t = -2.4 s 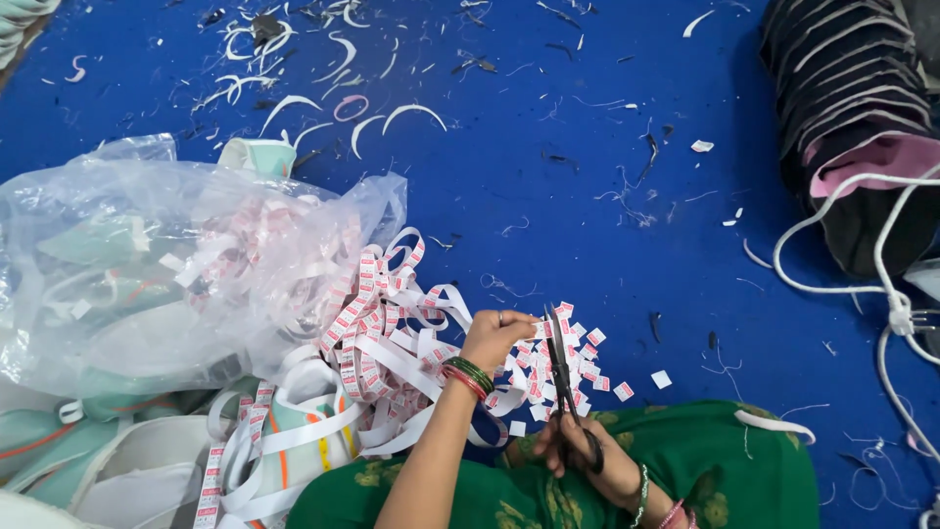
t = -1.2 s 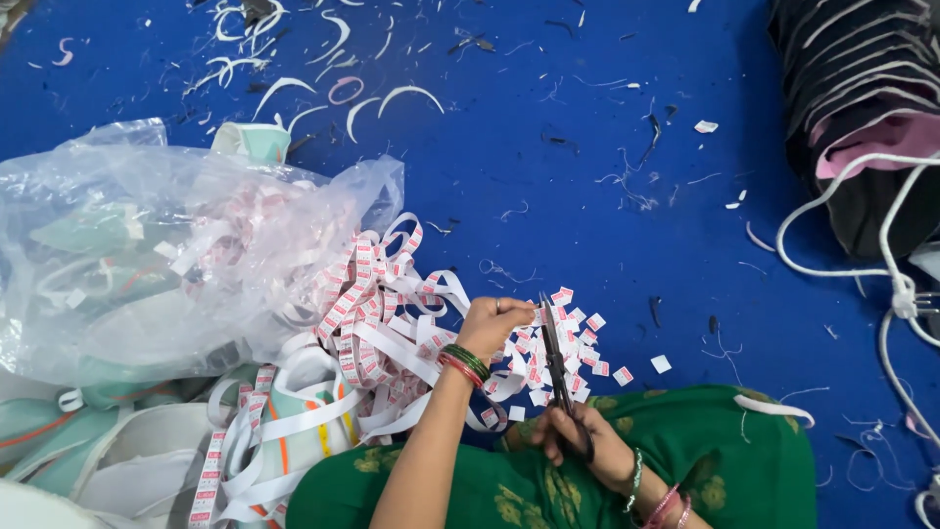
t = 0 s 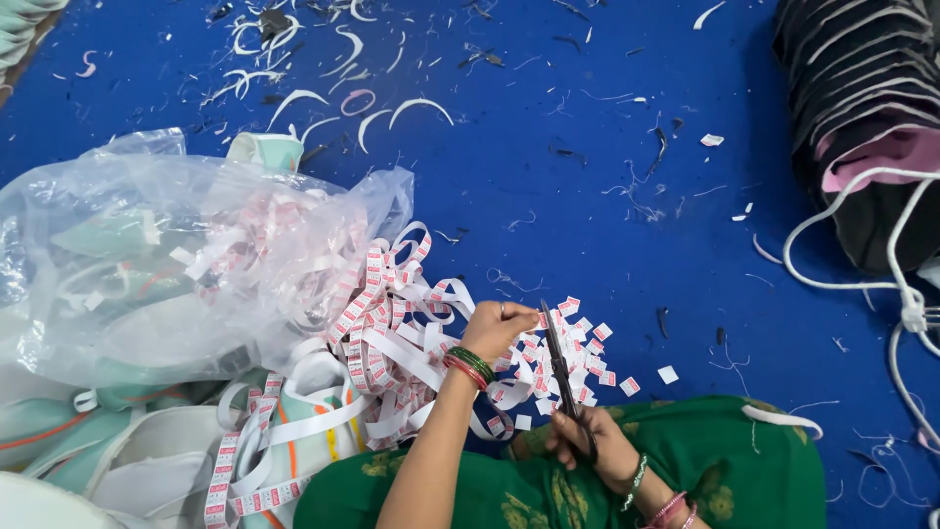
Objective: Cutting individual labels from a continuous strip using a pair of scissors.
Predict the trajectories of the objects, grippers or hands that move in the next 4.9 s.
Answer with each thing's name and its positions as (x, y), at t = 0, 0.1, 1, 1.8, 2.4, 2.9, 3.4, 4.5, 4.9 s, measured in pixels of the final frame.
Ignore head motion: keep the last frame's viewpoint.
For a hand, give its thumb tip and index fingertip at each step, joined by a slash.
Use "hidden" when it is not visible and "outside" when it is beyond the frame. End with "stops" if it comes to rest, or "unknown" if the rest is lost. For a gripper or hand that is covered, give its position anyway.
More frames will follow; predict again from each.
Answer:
black metal scissors: (562, 379) (571, 376) (556, 377) (562, 373) (592, 363) (578, 367) (564, 374) (563, 373) (574, 371)
white label strip with red print: (538, 320) (542, 320) (534, 317) (534, 306) (547, 345) (539, 304) (538, 319) stops
left hand: (536, 319)/(539, 317) (541, 322)/(543, 321) (533, 318)/(534, 316) (526, 309)/(531, 307) (550, 344)/(550, 340) (528, 306)/(532, 302) (534, 316)/(539, 312) (536, 316)/(539, 314) (545, 328)/(545, 326)
right hand: (557, 413)/(552, 434) (564, 405)/(559, 426) (556, 415)/(543, 433) (575, 399)/(541, 423) (576, 391)/(568, 410) (595, 387)/(557, 413) (562, 414)/(554, 436) (565, 406)/(547, 423) (567, 401)/(558, 418)

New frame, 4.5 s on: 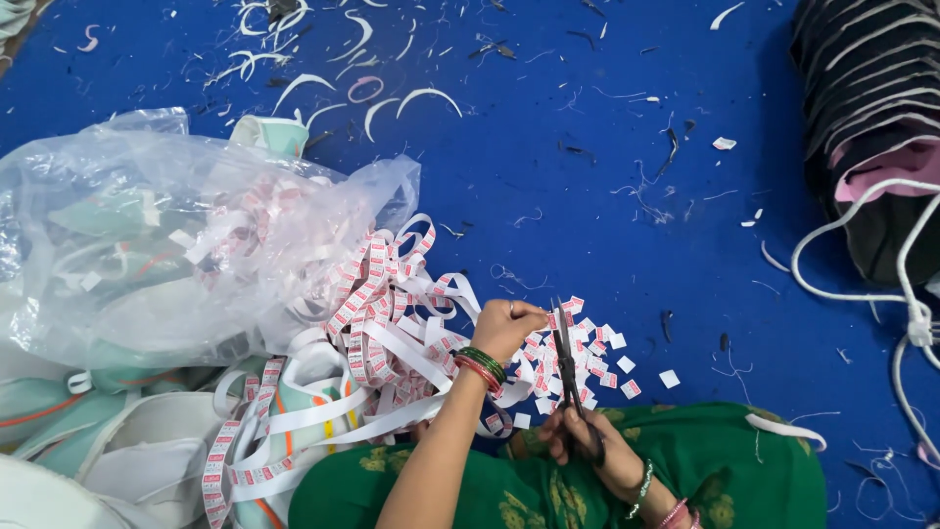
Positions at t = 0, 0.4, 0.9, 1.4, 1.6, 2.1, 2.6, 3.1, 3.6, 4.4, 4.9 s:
black metal scissors: (568, 376) (579, 374) (589, 371) (563, 378) (580, 378) (587, 372) (569, 377) (611, 357) (566, 375) (660, 331) (562, 364)
left hand: (544, 317)/(546, 316) (552, 330)/(552, 328) (533, 310)/(537, 308) (536, 320)/(541, 318) (543, 331)/(547, 330) (537, 311)/(541, 308) (543, 320)/(546, 318) (537, 316)/(543, 308) (537, 316)/(544, 313) (556, 332)/(560, 325) (533, 309)/(537, 307)
right hand: (569, 409)/(550, 426) (571, 404)/(562, 421) (601, 390)/(565, 414) (560, 422)/(550, 441) (569, 410)/(561, 424) (603, 391)/(565, 417) (566, 415)/(557, 437) (615, 371)/(581, 392) (563, 414)/(548, 434) (620, 357)/(604, 368) (563, 403)/(547, 427)

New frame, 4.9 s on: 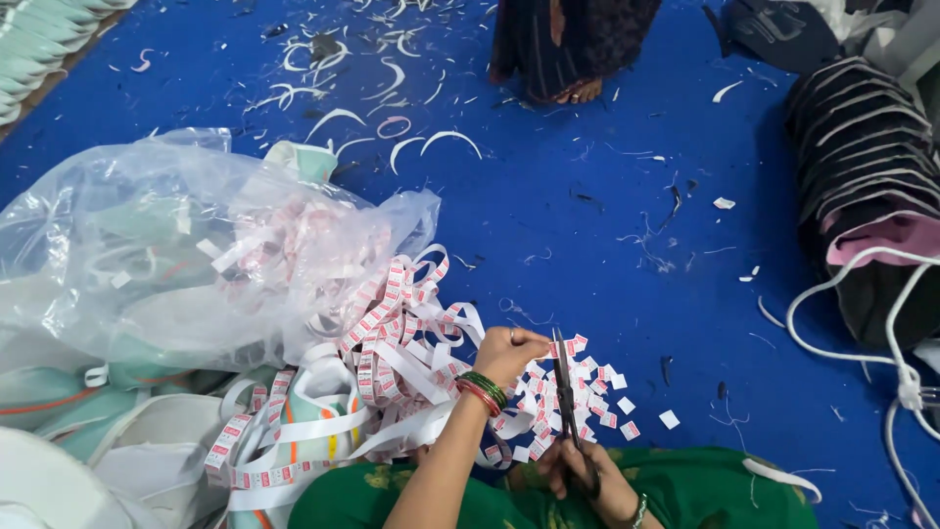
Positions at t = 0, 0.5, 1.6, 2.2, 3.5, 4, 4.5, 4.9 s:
black metal scissors: (567, 404) (609, 385) (573, 406) (591, 380) (593, 409) (611, 394) (592, 398) (590, 404)
white label strip with red print: (551, 348) (574, 397) (550, 352) (526, 328) (555, 360) (572, 355) (558, 338) (574, 332)
left hand: (545, 346)/(548, 345) (572, 383)/(573, 378) (546, 353)/(551, 350) (521, 331)/(522, 327) (550, 356)/(556, 364) (550, 359)/(555, 353) (537, 341)/(539, 336) (553, 332)/(562, 325)
right hand: (565, 442)/(547, 466) (595, 415)/(575, 423) (568, 442)/(561, 466) (598, 407)/(567, 428) (573, 447)/(565, 466) (619, 414)/(594, 429) (598, 412)/(571, 426) (591, 437)/(558, 455)

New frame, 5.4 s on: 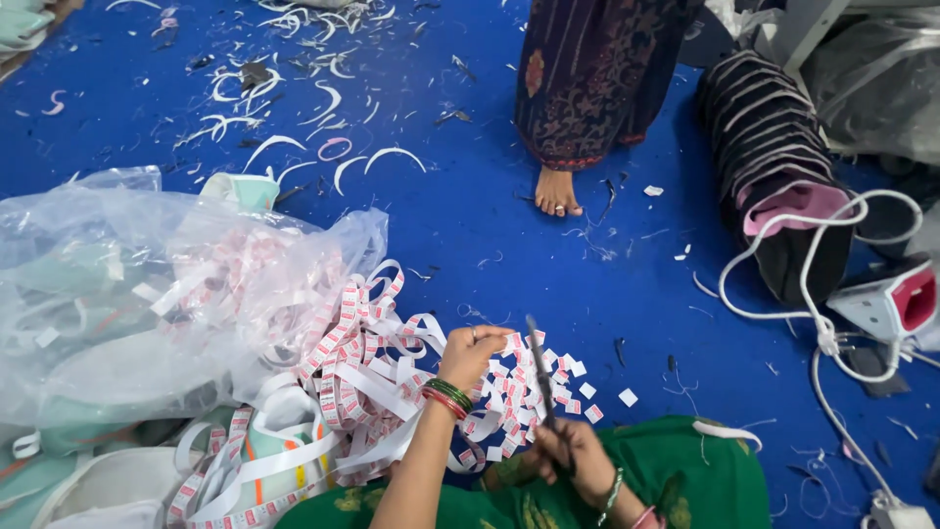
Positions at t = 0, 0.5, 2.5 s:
black metal scissors: (545, 389) (772, 350) (748, 375)
white label strip with red print: (508, 342) (410, 389) (410, 389)
left hand: (502, 339)/(511, 333) (513, 389)/(511, 392) (529, 368)/(514, 359)
right hand: (538, 429)/(533, 449) (760, 372)/(787, 379) (538, 430)/(541, 422)

